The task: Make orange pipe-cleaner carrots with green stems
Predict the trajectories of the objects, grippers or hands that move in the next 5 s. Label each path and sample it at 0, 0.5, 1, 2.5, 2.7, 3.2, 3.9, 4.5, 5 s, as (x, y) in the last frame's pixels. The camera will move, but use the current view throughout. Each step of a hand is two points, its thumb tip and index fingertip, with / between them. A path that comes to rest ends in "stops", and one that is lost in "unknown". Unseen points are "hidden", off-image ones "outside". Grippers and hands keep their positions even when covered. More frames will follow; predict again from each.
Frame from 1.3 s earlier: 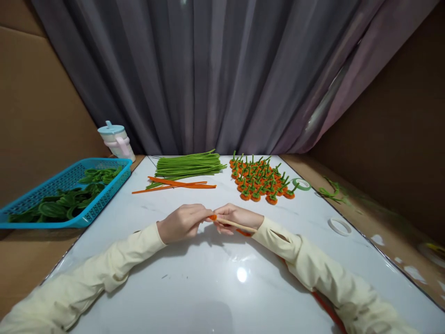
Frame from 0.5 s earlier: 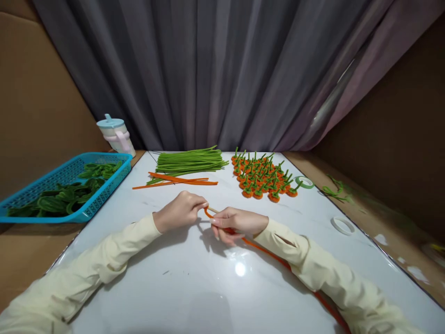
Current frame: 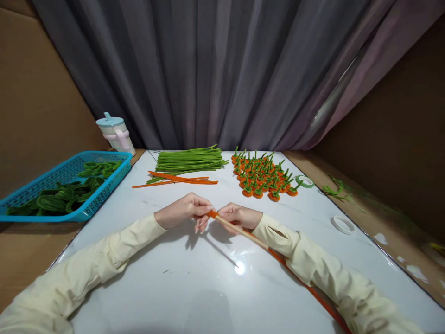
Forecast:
wooden stick: (238, 230) (227, 203) (215, 209) (216, 211) (219, 218) (231, 222) (213, 196) (227, 227) (225, 203)
orange pipe cleaner: (268, 250) (262, 262) (260, 252) (262, 247) (264, 242) (262, 251) (259, 251) (215, 213) (214, 201)
left hand: (217, 208)/(209, 222) (208, 199)/(213, 200) (204, 206)/(211, 213) (198, 201)/(208, 208) (203, 209)/(209, 217) (214, 211)/(213, 215) (193, 202)/(211, 198) (208, 206)/(212, 215) (207, 197)/(215, 199)
right hand: (219, 214)/(226, 226) (211, 209)/(209, 225) (218, 218)/(220, 234) (215, 215)/(219, 227) (216, 214)/(228, 226) (220, 216)/(227, 225) (214, 203)/(213, 216) (227, 204)/(229, 212) (224, 220)/(212, 217)

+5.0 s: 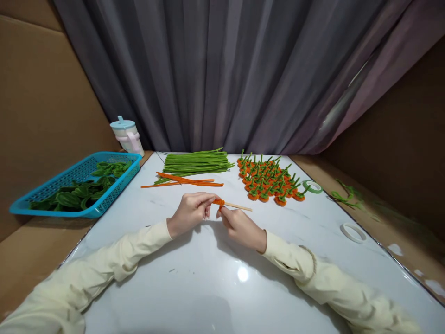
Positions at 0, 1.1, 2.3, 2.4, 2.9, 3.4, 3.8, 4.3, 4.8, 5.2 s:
wooden stick: (231, 205) (244, 227) (246, 153) (256, 149) (251, 243) (259, 261) (269, 260) (263, 239) (251, 218) (253, 236)
orange pipe cleaner: (220, 203) (221, 211) (294, 142) (312, 146) (326, 240) (291, 234) (245, 247) (294, 248) (236, 221) (283, 258)
left hand: (213, 199)/(221, 201) (216, 203)/(218, 210) (228, 166)/(224, 181) (233, 165)/(229, 180) (240, 243)/(240, 242) (228, 243)/(226, 250) (243, 251)/(231, 252) (239, 238)/(247, 230) (233, 226)/(240, 223) (235, 240)/(241, 238)
right hand: (229, 223)/(217, 219) (228, 215)/(238, 218) (242, 167)/(241, 168) (255, 171)/(254, 174) (260, 248)/(261, 254) (247, 245)/(252, 258) (247, 243)/(254, 261) (252, 243)/(244, 249) (244, 222)/(242, 243) (282, 199)/(287, 191)

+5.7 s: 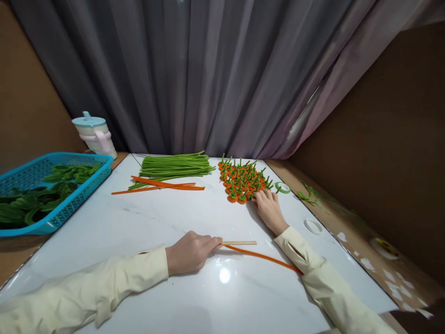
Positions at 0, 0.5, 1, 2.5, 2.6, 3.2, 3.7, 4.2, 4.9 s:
wooden stick: (234, 243) (233, 242) (233, 242) (212, 198) (214, 204) (213, 229) (215, 230) (227, 231) (226, 228)
orange pipe cleaner: (259, 255) (259, 254) (259, 254) (204, 209) (206, 211) (209, 230) (213, 230) (212, 230) (210, 225)
left hand: (215, 247)/(221, 244) (214, 247)/(220, 243) (213, 247)/(220, 243) (206, 203)/(201, 209) (205, 207)/(201, 210) (210, 236)/(205, 232) (210, 233)/(208, 236) (214, 236)/(207, 233) (212, 228)/(208, 234)
right hand: (256, 199)/(253, 199) (264, 195)/(264, 185) (257, 200)/(261, 191) (214, 215)/(208, 216) (218, 218)/(209, 216) (219, 226)/(217, 233) (221, 228)/(218, 233) (219, 225)/(222, 233) (218, 223)/(220, 231)

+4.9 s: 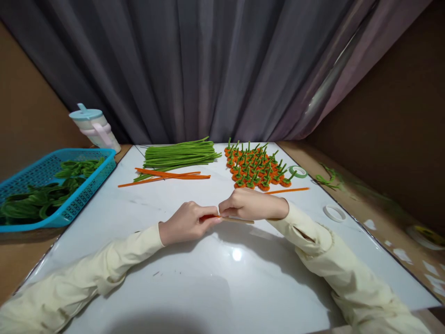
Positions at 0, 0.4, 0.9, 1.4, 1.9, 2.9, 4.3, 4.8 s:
wooden stick: (233, 219) (237, 221) (228, 196) (224, 192) (235, 221) (232, 211) (225, 183) (222, 201)
orange pipe cleaner: (216, 216) (220, 218) (211, 199) (215, 199) (218, 218) (214, 211) (213, 189) (214, 201)
left hand: (218, 219)/(214, 226) (220, 221)/(219, 225) (212, 203)/(212, 206) (210, 201)/(206, 205) (215, 222)/(211, 228) (215, 216)/(207, 217) (211, 194)/(204, 201) (210, 207)/(204, 213)
right hand: (224, 214)/(226, 222) (225, 216)/(224, 224) (216, 199)/(218, 214) (233, 215)/(231, 218) (227, 208)/(237, 219) (220, 202)/(235, 211) (219, 188)/(223, 199) (236, 208)/(230, 207)

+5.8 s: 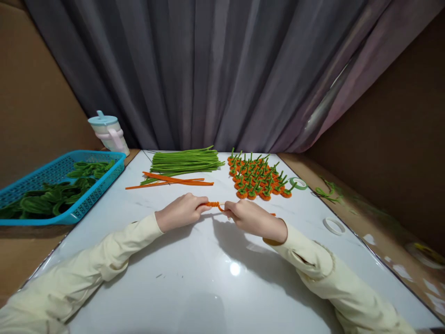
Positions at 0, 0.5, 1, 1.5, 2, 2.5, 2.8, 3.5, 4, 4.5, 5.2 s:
wooden stick: (222, 205) (226, 225) (219, 191) (220, 190) (222, 192) (224, 195) (226, 197) (213, 197) (221, 232) (225, 202) (217, 220)
orange pipe cleaner: (215, 204) (219, 222) (214, 194) (214, 195) (215, 197) (217, 199) (219, 201) (213, 201) (215, 229) (218, 202) (212, 220)
left hand: (209, 206)/(204, 213) (211, 224)/(201, 231) (208, 198)/(201, 203) (210, 199)/(205, 206) (212, 202)/(218, 191) (213, 204)/(220, 194) (213, 208)/(223, 198) (194, 205)/(211, 196) (207, 229)/(219, 233) (215, 204)/(221, 199) (205, 217)/(212, 219)
right hand: (229, 212)/(230, 218) (224, 213)/(231, 219) (224, 194)/(220, 192) (220, 198)/(216, 198) (220, 198)/(220, 200) (224, 202)/(221, 200) (224, 206)/(224, 204) (215, 206)/(211, 216) (221, 223)/(235, 231) (221, 206)/(224, 216) (218, 217)/(226, 229)

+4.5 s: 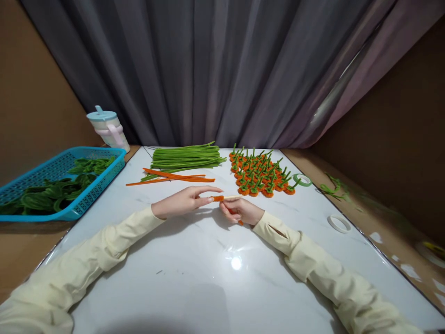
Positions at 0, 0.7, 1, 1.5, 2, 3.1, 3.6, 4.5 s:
wooden stick: (225, 199) (218, 216) (221, 230) (224, 193) (215, 196) (224, 190) (219, 193) (224, 196)
orange pipe cleaner: (218, 199) (212, 216) (214, 226) (219, 195) (209, 196) (218, 192) (218, 194) (215, 197)
left hand: (215, 200)/(222, 196) (206, 214)/(213, 215) (206, 223)/(214, 227) (214, 198)/(222, 192) (201, 198)/(210, 195) (214, 195)/(220, 186) (202, 200)/(215, 191) (207, 199)/(217, 196)
right hand: (221, 203)/(225, 212) (218, 214)/(227, 226) (221, 220)/(233, 229) (221, 197)/(223, 208) (216, 202)/(221, 205) (220, 192)/(222, 202) (218, 192)/(220, 199) (221, 195)/(224, 199)

